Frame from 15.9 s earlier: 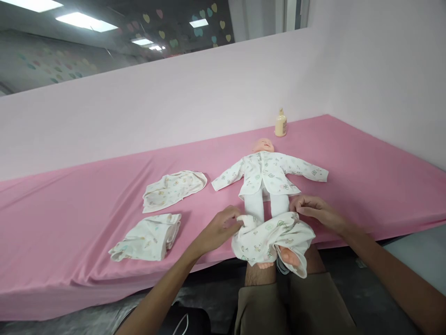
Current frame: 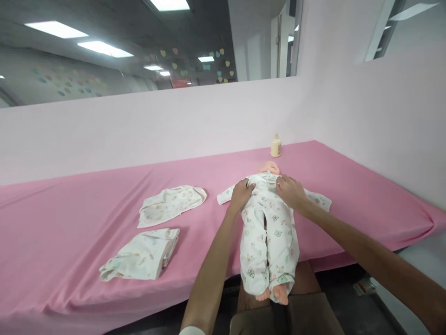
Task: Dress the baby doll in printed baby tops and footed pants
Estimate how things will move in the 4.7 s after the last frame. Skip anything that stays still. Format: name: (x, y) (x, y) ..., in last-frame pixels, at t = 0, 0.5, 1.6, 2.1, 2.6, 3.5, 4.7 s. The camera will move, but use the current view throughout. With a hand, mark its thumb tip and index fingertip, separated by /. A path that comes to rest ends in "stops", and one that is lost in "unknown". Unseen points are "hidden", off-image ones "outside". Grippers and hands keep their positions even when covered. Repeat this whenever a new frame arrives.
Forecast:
white printed baby pants: (269, 234) (269, 235) (269, 241) (269, 242) (269, 248) stops
white printed long-sleeved baby top: (266, 180) (266, 180) (269, 181) (267, 181) (268, 188) (272, 190) (268, 190)
left hand: (254, 184)/(248, 189) (249, 182)/(245, 186) (246, 189)/(246, 188) (241, 199)/(242, 203) (243, 204)/(246, 206) (252, 204)/(254, 204) (258, 177)/(264, 178)
right hand: (280, 184)/(279, 186) (280, 179)/(281, 183) (251, 192)/(248, 195) (249, 195)/(248, 195) (289, 189)/(286, 188) (301, 207)/(298, 210) (268, 196)/(271, 205)

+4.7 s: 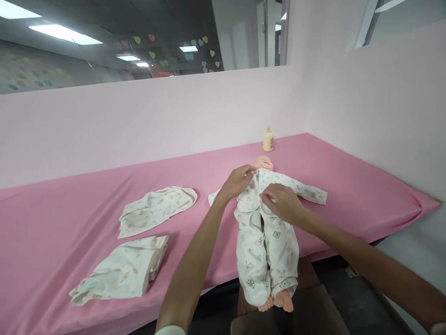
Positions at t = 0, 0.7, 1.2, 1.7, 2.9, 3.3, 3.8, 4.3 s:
white printed long-sleeved baby top: (262, 186) (266, 191) (266, 193) (264, 189) (262, 197) (263, 195) stops
left hand: (252, 173)/(258, 174) (252, 178)/(256, 173) (254, 180)/(255, 170) (259, 172)/(260, 173) (251, 172)/(252, 179) (253, 174)/(254, 169) (263, 176)/(261, 177) (259, 176)/(260, 179)
right hand: (263, 193)/(267, 203) (255, 172)/(258, 169) (261, 171)/(260, 166) (260, 169)/(263, 171) (255, 179)/(255, 177) (261, 176)/(260, 174) (265, 176)/(269, 178) unknown

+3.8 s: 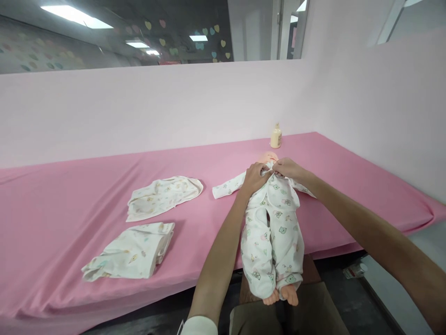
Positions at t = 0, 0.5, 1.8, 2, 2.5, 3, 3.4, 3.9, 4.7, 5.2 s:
white printed long-sleeved baby top: (272, 188) (272, 187) (271, 188) (270, 189) (271, 188) (271, 186) (271, 183) (273, 178) stops
left hand: (271, 172)/(269, 172) (267, 171)/(268, 174) (270, 186)/(273, 180) (273, 185)/(274, 182) (265, 183)/(272, 183) (266, 181)/(272, 183) (265, 179)/(265, 182) (221, 177)/(221, 181) (244, 174)/(243, 174) (233, 178)/(232, 180)

